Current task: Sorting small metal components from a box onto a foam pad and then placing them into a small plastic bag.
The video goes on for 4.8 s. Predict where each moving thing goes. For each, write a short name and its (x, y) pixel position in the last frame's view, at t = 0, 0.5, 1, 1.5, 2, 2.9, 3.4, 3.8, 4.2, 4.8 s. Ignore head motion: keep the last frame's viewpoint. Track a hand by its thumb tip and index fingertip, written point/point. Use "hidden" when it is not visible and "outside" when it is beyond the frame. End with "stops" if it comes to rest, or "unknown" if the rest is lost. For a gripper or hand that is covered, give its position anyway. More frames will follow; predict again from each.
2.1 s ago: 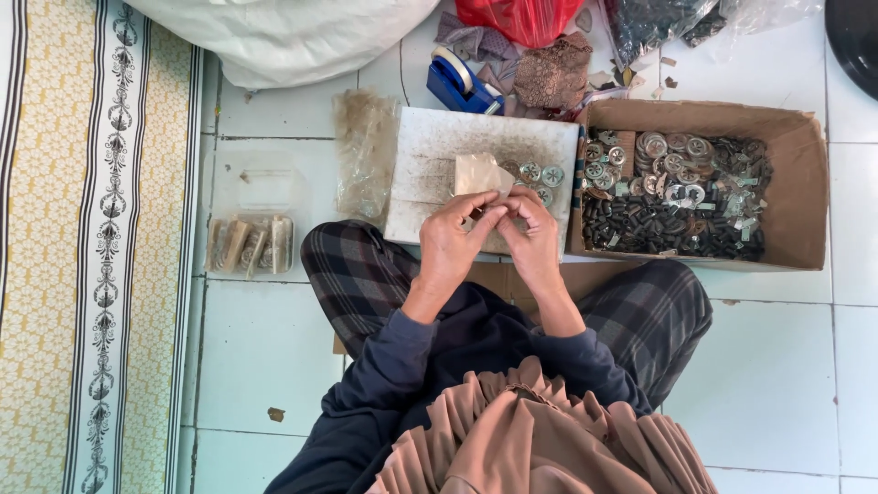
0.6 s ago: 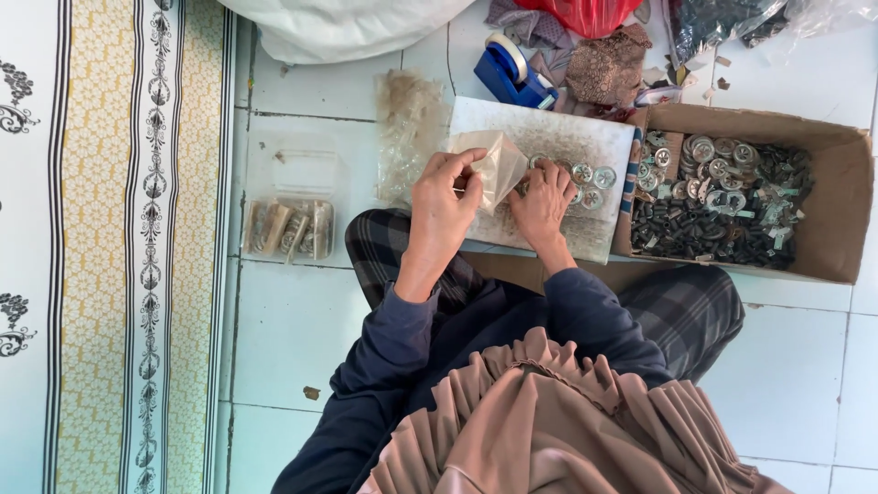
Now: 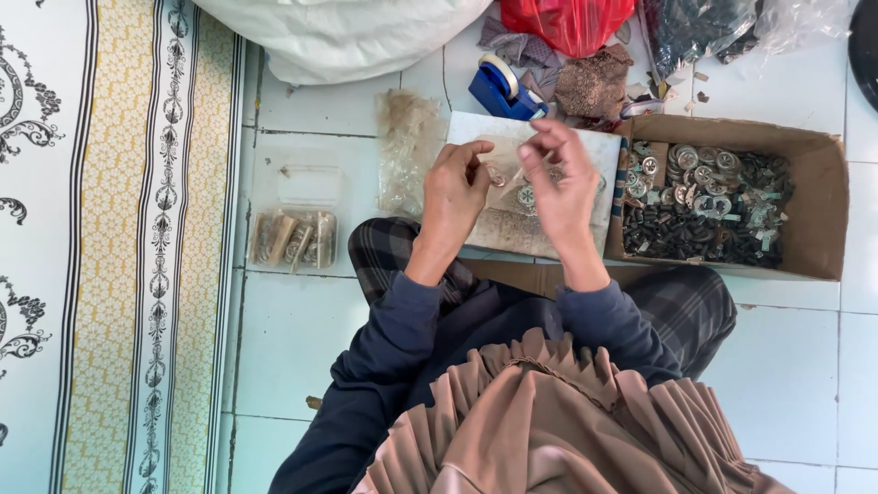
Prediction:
small clear plastic bag: (499, 165) (489, 171) (478, 172) (499, 164) (509, 179) (507, 190) (510, 159) (514, 165) (514, 172) (509, 156)
round metal disc: (533, 171) (533, 171) (533, 171) (533, 171) (532, 172) (509, 167) hidden hidden hidden hidden
round metal disc: (554, 176) (554, 176) (554, 176) (554, 176) (554, 176) (554, 176) (554, 176) (555, 175) (564, 147) hidden
left hand: (480, 166)/(489, 146) (474, 169)/(487, 169) (468, 172)/(477, 167) (480, 152)/(495, 133) (489, 170)/(506, 150) (489, 169)/(511, 154) (485, 155)/(511, 133) (492, 158)/(516, 138) (497, 163)/(516, 144) (486, 152)/(515, 128)
right hand: (522, 146)/(534, 122) (514, 182)/(522, 162) (525, 168)/(532, 162) (547, 145)/(551, 137) (526, 180)/(542, 166) (519, 164)/(514, 160) (578, 135)/(579, 128) (551, 183)/(562, 169) (572, 156)/(580, 150) (605, 143)/(603, 136)

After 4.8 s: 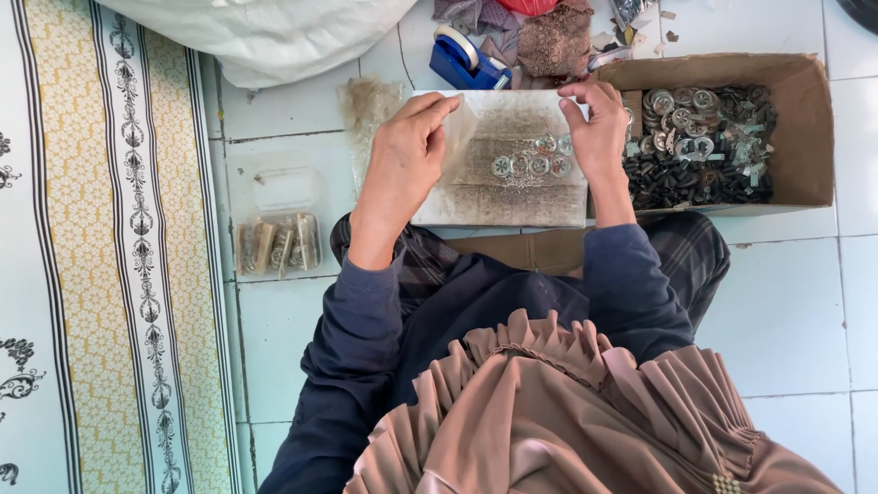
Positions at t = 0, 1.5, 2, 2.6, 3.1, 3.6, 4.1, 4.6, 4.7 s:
small clear plastic bag: (458, 130) (480, 131) (489, 135) (488, 143) (476, 150) (479, 154) (487, 153) (485, 145) (474, 139)
left hand: (434, 129)/(459, 101) (451, 128)/(474, 103) (467, 133)/(485, 108) (466, 134)/(486, 110) (457, 143)/(475, 122) (458, 145)/(473, 126) (466, 151)/(481, 130) (458, 142)/(476, 116) (449, 134)/(468, 106)
right hand: (564, 102)/(561, 94) (585, 139)/(595, 129) (564, 150)/(584, 139) (503, 131)/(507, 119) (561, 178)/(571, 156) (557, 180)/(566, 161) (560, 171)/(572, 166) (526, 127)/(525, 120) (539, 125)/(536, 121)

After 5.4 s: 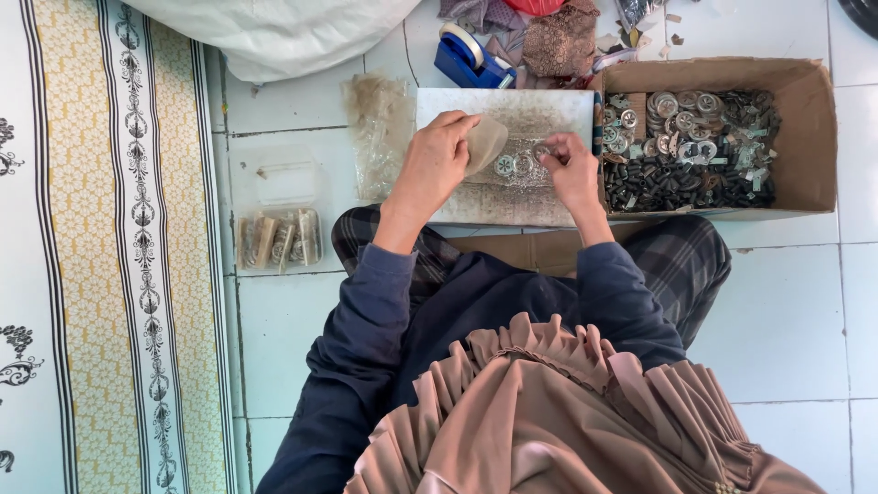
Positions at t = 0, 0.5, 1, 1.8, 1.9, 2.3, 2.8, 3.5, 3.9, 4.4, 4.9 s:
small clear plastic bag: (484, 144) (481, 130) (477, 139) (463, 137) (462, 133) (466, 139) (477, 137) (463, 138) (462, 135) (485, 141) (500, 101)
round metal disc: (505, 165) (505, 165) (505, 165) (505, 165) (505, 165) (506, 167) (516, 136) hidden hidden hidden hidden
left hand: (461, 142)/(479, 118) (455, 126)/(474, 101) (452, 134)/(470, 112) (444, 129)/(462, 104) (444, 125)/(460, 99) (449, 129)/(466, 106) (460, 131)/(480, 103) (442, 126)/(467, 118) (441, 110)/(480, 109) (505, 103)/(523, 86) (445, 126)/(455, 115)
right hand: (541, 158)/(547, 143) (537, 105)/(540, 89) (521, 174)/(529, 152) (516, 115)/(517, 101) (513, 140)/(512, 127) (502, 178)/(511, 157) (511, 139)/(532, 121) (492, 114)/(472, 108) (484, 133)/(473, 117) (498, 133)/(500, 128) (527, 95)/(526, 87)

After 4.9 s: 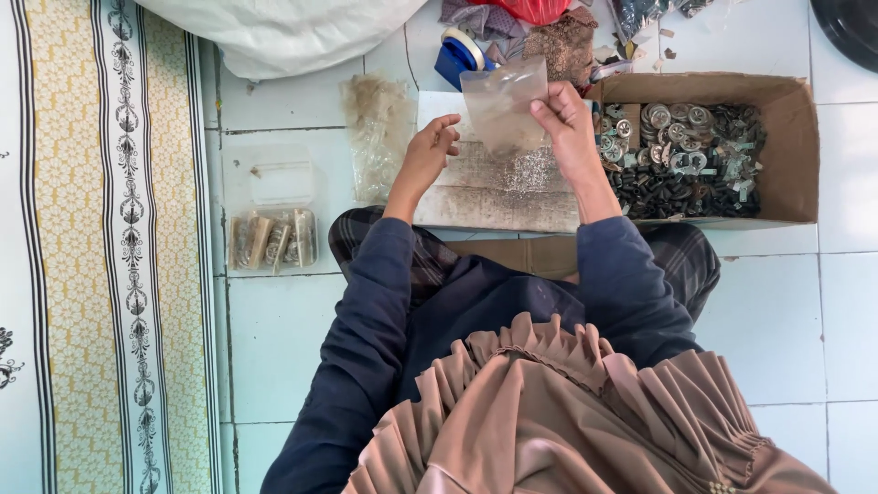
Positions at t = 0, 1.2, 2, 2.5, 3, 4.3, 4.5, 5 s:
small clear plastic bag: (505, 107) (503, 183) (546, 189) (538, 197) (532, 187) (525, 195) (523, 198) (522, 205)
left hand: (448, 130)/(458, 120) (511, 147)/(492, 150) (556, 182)/(537, 150) (556, 195)/(533, 172) (533, 183)/(530, 176) (510, 157)/(488, 138) (510, 171)/(511, 145) (513, 197)/(517, 169)
right hand: (532, 102)/(532, 95) (556, 204)/(547, 196) (568, 182)/(567, 168) (551, 187)/(558, 161) (550, 176)/(541, 171) (545, 167)/(555, 143) (530, 176)/(529, 154) (534, 174)/(528, 152)

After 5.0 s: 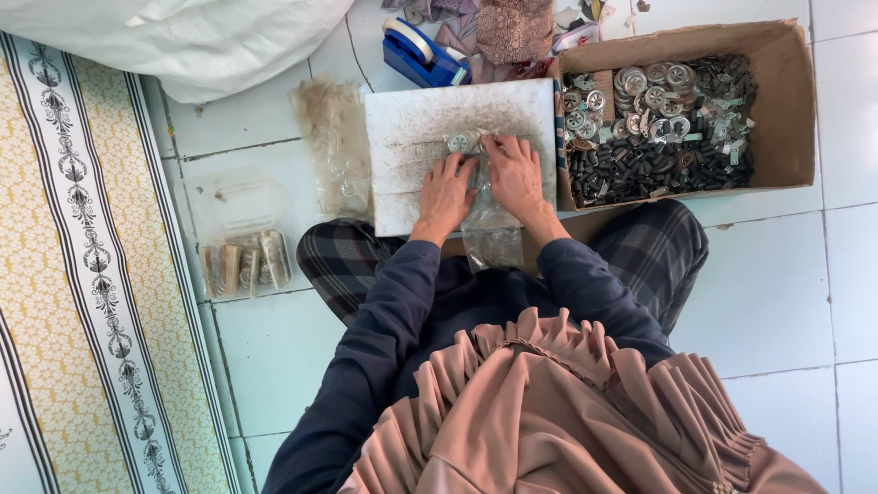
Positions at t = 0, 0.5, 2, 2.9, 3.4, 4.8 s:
small clear plastic bag: (484, 199) (482, 189) (476, 171) (475, 159) (476, 167) (479, 160)
left hand: (475, 191)/(475, 162) (473, 246)/(480, 212) (455, 199)/(449, 186) (498, 226)/(488, 180) (477, 219)/(476, 195) (468, 175)/(467, 167)
right hand: (492, 165)/(484, 142) (515, 227)/(493, 216) (504, 189)/(515, 157) (489, 196)/(484, 174) (487, 224)/(489, 177) (495, 180)/(493, 173)

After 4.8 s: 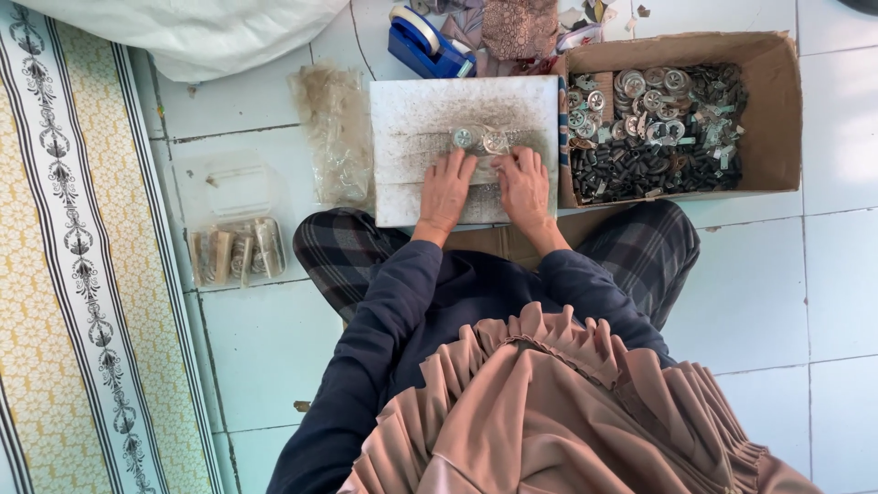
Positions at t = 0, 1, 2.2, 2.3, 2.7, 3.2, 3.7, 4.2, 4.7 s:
left hand: (472, 167)/(471, 159) (469, 197)/(465, 194) (469, 188)/(457, 188) (466, 186)/(456, 188) (466, 188)/(470, 184) (474, 180)/(466, 176) (469, 166)/(468, 163) (463, 173)/(472, 166) (460, 170)/(467, 169)
right hand: (498, 174)/(497, 166) (504, 195)/(501, 192) (505, 186)/(511, 183) (506, 184)/(512, 182) (505, 188)/(507, 180) (505, 175)/(510, 172) (504, 159)/(520, 165) (498, 77)/(500, 70) (460, 59)/(462, 55)

